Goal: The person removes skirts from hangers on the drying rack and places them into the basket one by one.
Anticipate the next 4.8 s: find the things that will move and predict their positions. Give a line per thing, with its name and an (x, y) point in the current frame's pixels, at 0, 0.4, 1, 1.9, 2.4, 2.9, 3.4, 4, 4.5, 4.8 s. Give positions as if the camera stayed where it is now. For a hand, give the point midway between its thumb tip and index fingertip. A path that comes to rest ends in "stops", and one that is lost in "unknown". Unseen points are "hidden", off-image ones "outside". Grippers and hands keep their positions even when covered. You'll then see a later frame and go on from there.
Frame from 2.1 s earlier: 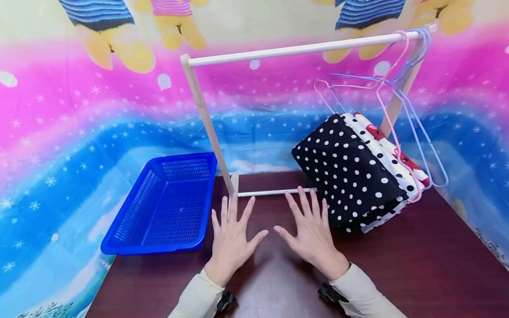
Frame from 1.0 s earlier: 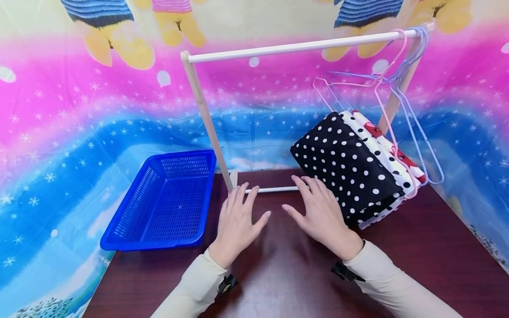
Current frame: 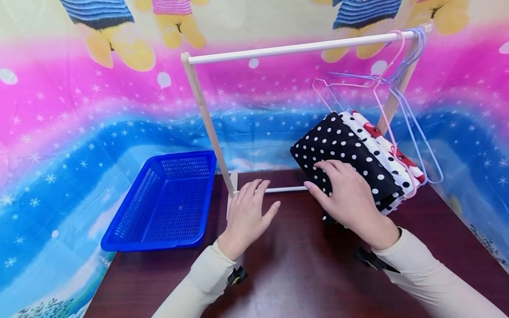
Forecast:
black skirt with white polka dots: (345, 159) (345, 159) (345, 159) (345, 159) (345, 159) (345, 159) (345, 159) (347, 173) stops
left hand: (276, 192) (286, 190) (299, 188) (306, 186) (308, 187) (308, 188) (310, 188) (314, 188) unknown
right hand: (315, 175) (328, 164) (346, 148) (377, 123) (384, 118) (378, 122) (382, 127) (387, 129) (392, 128) (393, 128)

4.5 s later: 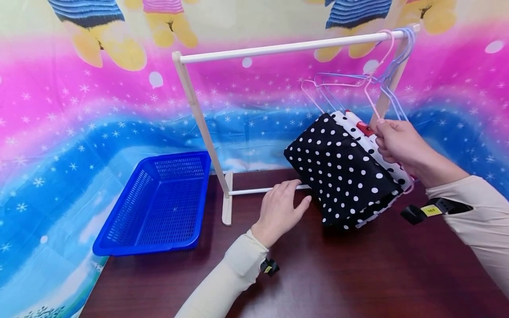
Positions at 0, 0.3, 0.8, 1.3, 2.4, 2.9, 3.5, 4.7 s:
black skirt with white polka dots: (341, 170) (341, 171) (340, 171) (337, 173) (324, 176) (320, 175) (317, 177) (307, 180)
pink wire hanger: (367, 108) (366, 108) (360, 109) (353, 110) (334, 114) (327, 115) (321, 116) (307, 118)
right hand: (384, 126) (385, 126) (376, 126) (374, 128) (359, 131) (355, 133) (350, 134) (336, 134)

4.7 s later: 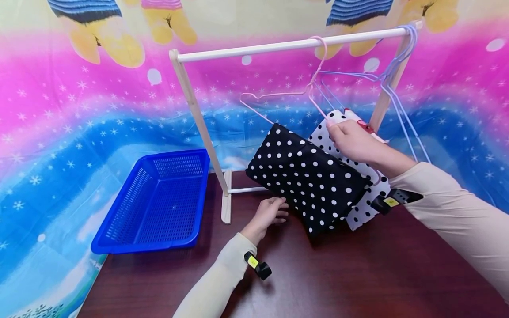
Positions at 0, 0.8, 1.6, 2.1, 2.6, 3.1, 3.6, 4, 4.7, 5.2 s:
black skirt with white polka dots: (307, 178) (302, 178) (295, 180) (290, 181) (289, 183) (288, 186) (286, 188) (285, 191) (283, 192) (281, 187)
pink wire hanger: (307, 117) (300, 118) (293, 117) (290, 118) (288, 118) stops
left hand: (288, 199) (289, 194) (280, 192) (270, 189) (271, 194) (271, 199) (269, 201) (266, 204) (264, 204) (259, 195)
right hand: (336, 133) (327, 133) (322, 132) (319, 133) stops

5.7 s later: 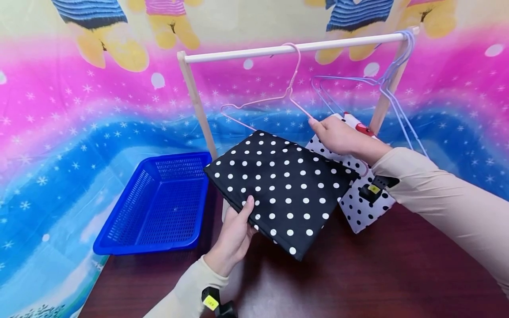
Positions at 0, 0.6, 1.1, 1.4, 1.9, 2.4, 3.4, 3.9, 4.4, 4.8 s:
black skirt with white polka dots: (281, 190) (276, 193) (272, 194) (271, 194) (268, 195) (265, 196) (263, 195) stops
left hand: (257, 196) (249, 200) (246, 205) (244, 205) (240, 207) (236, 210) (232, 212) (228, 212) (227, 215) (226, 218)
right hand: (318, 131) (319, 130) (320, 129) (321, 128) (325, 126) (322, 127) (323, 125) stops

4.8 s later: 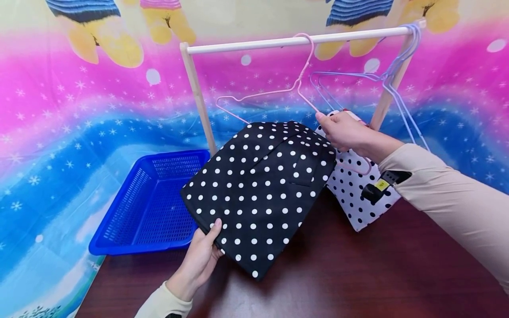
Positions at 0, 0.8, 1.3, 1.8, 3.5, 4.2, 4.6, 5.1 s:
black skirt with white polka dots: (259, 194) (257, 193) (254, 193) (256, 192) hidden (236, 221) (229, 219) (218, 212)
left hand: (225, 218) (216, 217) (214, 218) (210, 217) unknown

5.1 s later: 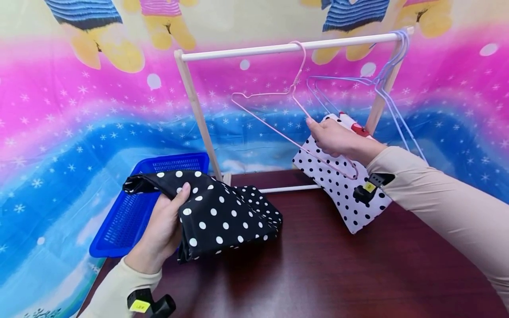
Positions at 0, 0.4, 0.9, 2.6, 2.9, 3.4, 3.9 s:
black skirt with white polka dots: (217, 214) (205, 209) (202, 199) (158, 160) (139, 154) (120, 145) (105, 142)
pink wire hanger: (291, 119) (290, 119) (288, 120) (275, 120) (273, 120) (267, 120) (262, 122)
left hand: (193, 182) (185, 178) (179, 165) (123, 121) (104, 117) (85, 102) (67, 97)
right hand: (317, 130) (316, 130) (314, 129) (298, 131) (296, 131) (289, 131) (283, 131)

